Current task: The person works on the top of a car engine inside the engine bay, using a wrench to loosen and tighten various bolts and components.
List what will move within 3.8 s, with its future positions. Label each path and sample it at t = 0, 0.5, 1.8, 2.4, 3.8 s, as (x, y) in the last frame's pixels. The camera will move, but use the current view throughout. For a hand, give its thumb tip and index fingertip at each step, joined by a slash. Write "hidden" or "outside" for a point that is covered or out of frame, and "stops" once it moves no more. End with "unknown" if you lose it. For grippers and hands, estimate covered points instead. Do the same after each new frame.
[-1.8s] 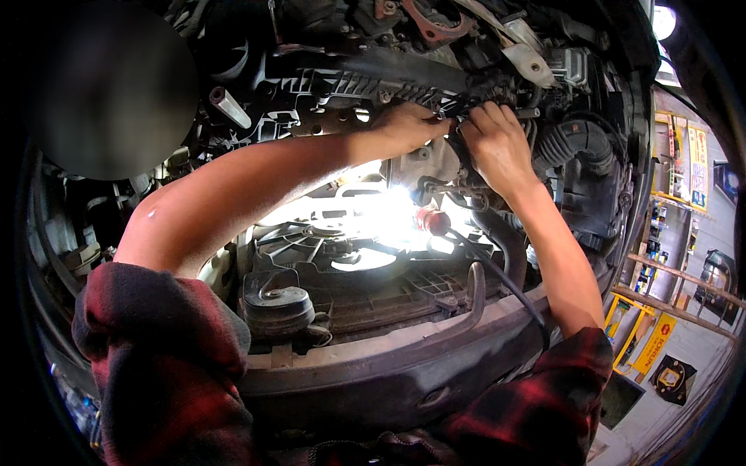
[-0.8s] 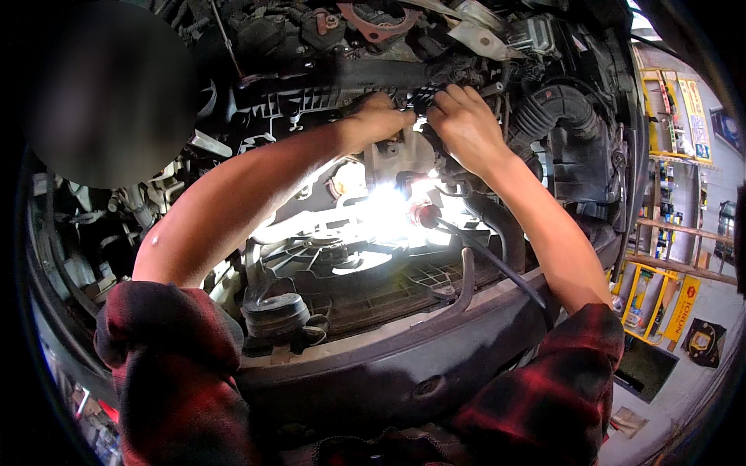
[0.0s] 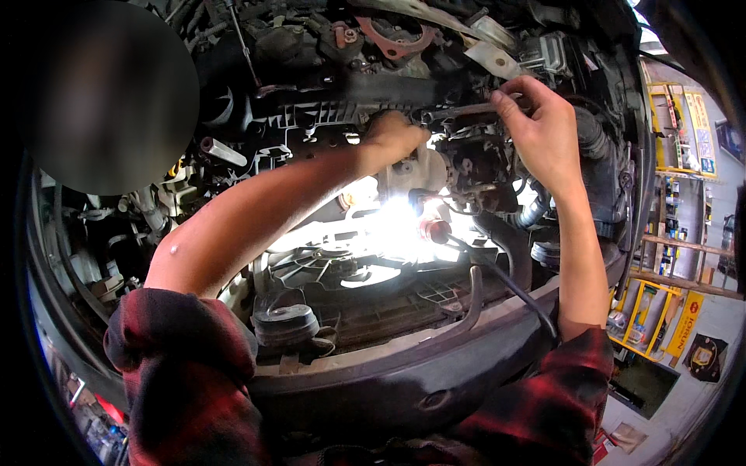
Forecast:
silver combination wrench: (469, 111) (454, 118) hidden (394, 144) hidden
left hand: (424, 135)/(410, 142) (393, 122)/(394, 133) (389, 140)/(399, 141) (383, 135)/(397, 138) (372, 135)/(380, 140)
right hand: (496, 94)/(502, 95) (471, 103)/(475, 104) (390, 141)/(394, 130) (390, 151)/(389, 122) (351, 151)/(351, 138)

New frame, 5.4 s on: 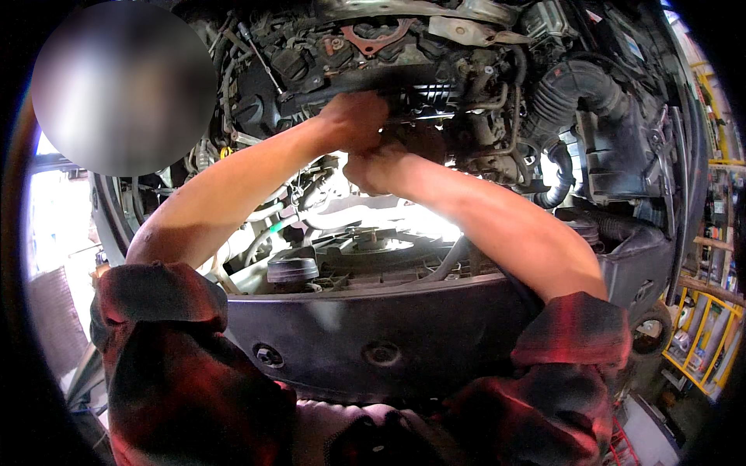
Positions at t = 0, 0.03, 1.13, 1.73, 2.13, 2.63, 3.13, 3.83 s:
left hand: (368, 134)/(365, 128) (367, 134)/(365, 128) (359, 132)/(358, 127) (379, 137)/(377, 133) (400, 133)/(406, 139) (410, 139)/(413, 137) (422, 139)/(426, 140) (429, 131)/(434, 132)
right hand: (360, 170)/(363, 169) (359, 168)/(361, 167) (365, 173)/(366, 168) (366, 186)/(365, 180) (378, 165)/(387, 152) (373, 141)/(371, 126) (381, 143)/(380, 123) (393, 146)/(393, 134)

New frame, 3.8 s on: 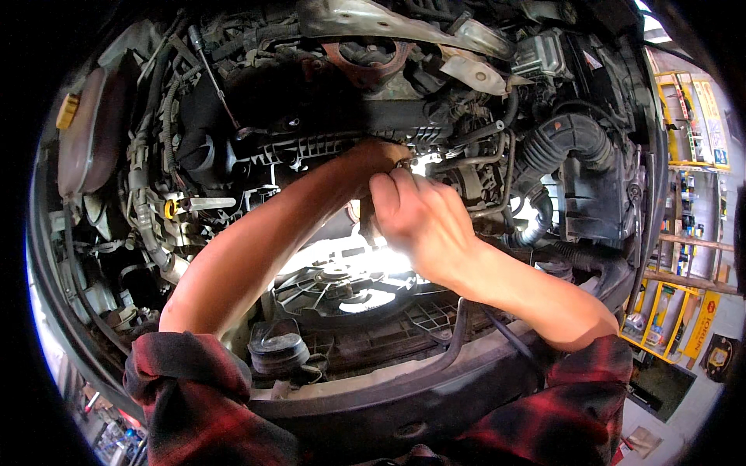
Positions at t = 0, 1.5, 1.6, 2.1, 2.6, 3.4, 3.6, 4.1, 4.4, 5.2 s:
silver combination wrench: (375, 210) (437, 198) (427, 196) (434, 213) (493, 142) (430, 164) (436, 165) (489, 163) (495, 157) (504, 148)
left hand: (406, 171)/(408, 170) (427, 160)/(426, 154) (420, 155)/(421, 161) (415, 152)/(418, 163) (413, 146)/(423, 153) (418, 188)/(427, 168) (421, 175)/(433, 162) (416, 174)/(413, 171) (425, 168)/(412, 176) (436, 195)/(414, 185)
right hand: (386, 208)/(389, 195) (450, 224)/(443, 207) (436, 229)/(429, 210) (439, 224)/(433, 215) (527, 152)/(517, 144) (446, 184)/(443, 177) (451, 182)/(447, 177) (459, 178)/(447, 166) (461, 176)/(449, 164) (456, 185)/(443, 171)

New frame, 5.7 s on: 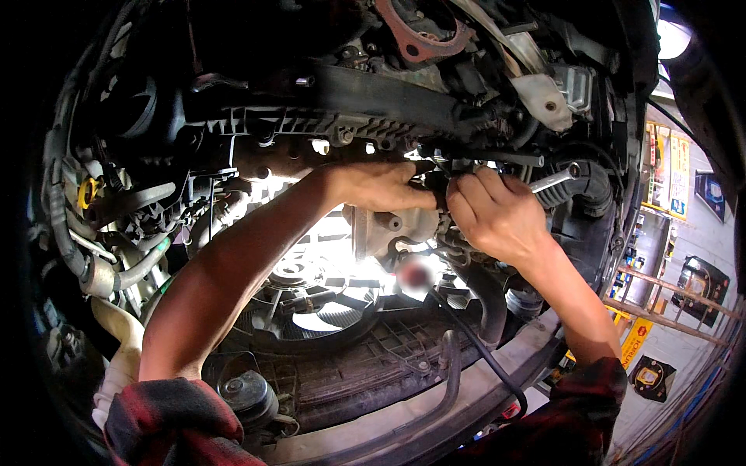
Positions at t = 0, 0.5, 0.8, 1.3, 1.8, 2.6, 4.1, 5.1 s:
silver combination wrench: (534, 185) (534, 187) (534, 192) (528, 182) (516, 172) (534, 189) (528, 199) (517, 194)
left hand: (435, 209)/(403, 173) (437, 215)/(414, 180) (433, 212)/(405, 181) (420, 200)/(423, 191) (424, 193)/(414, 191) (434, 201)/(417, 194) (429, 200)/(392, 176) (439, 196)/(396, 195)
right hand: (467, 209)/(459, 191) (468, 196)/(462, 180) (466, 202)/(462, 187) (455, 202)/(454, 191) (448, 201)/(449, 190) (465, 191)/(461, 173) (460, 183)/(458, 167) (466, 185)/(460, 166)

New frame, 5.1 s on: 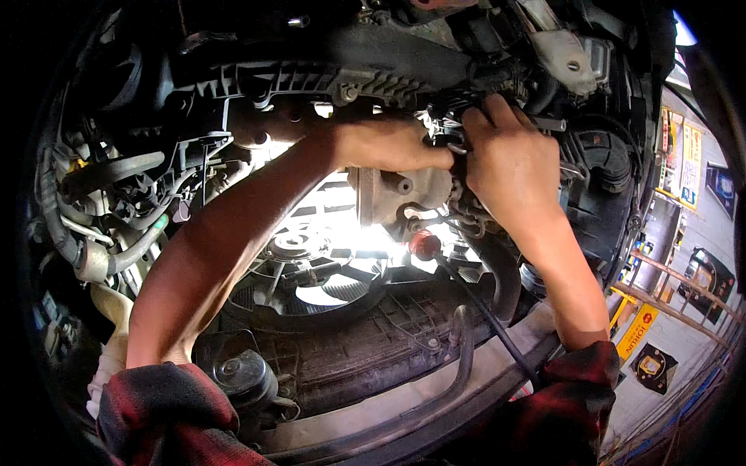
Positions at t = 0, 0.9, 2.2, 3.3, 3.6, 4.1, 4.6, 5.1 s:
silver combination wrench: (536, 161) (491, 128) (573, 215) (568, 207) (567, 210) (582, 216) (564, 183) (581, 191)
left hand: (451, 161)/(405, 160) (425, 117)/(402, 144) (399, 130)/(401, 125) (379, 129)/(378, 126) (360, 125)/(355, 135) (336, 105)/(335, 109) (363, 124)/(346, 106) outside
right hand: (481, 149)/(475, 128) (527, 145)/(531, 127) (607, 243)/(610, 235) (615, 236)/(620, 224) (605, 235)/(608, 224) (589, 223)/(607, 217) (567, 200)/(582, 190) (602, 202)/(620, 190)

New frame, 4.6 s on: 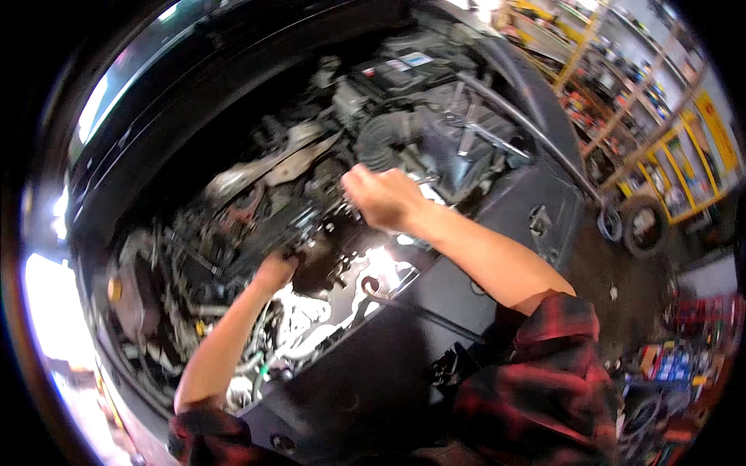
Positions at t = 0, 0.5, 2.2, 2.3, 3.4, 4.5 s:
silver combination wrench: (340, 200) (350, 191) (470, 442) (468, 443) (485, 443) hidden
left hand: (298, 258)/(295, 256) (381, 463)/(374, 440) (414, 430)/(410, 423) (415, 430)/(410, 423) outside/(381, 461) (93, 349)/(96, 347)
right hand: (365, 196)/(358, 186) (373, 172)/(357, 161) (498, 419)/(493, 411) (496, 419)/(491, 412) (512, 393)/(487, 389) (385, 415)/(377, 414)

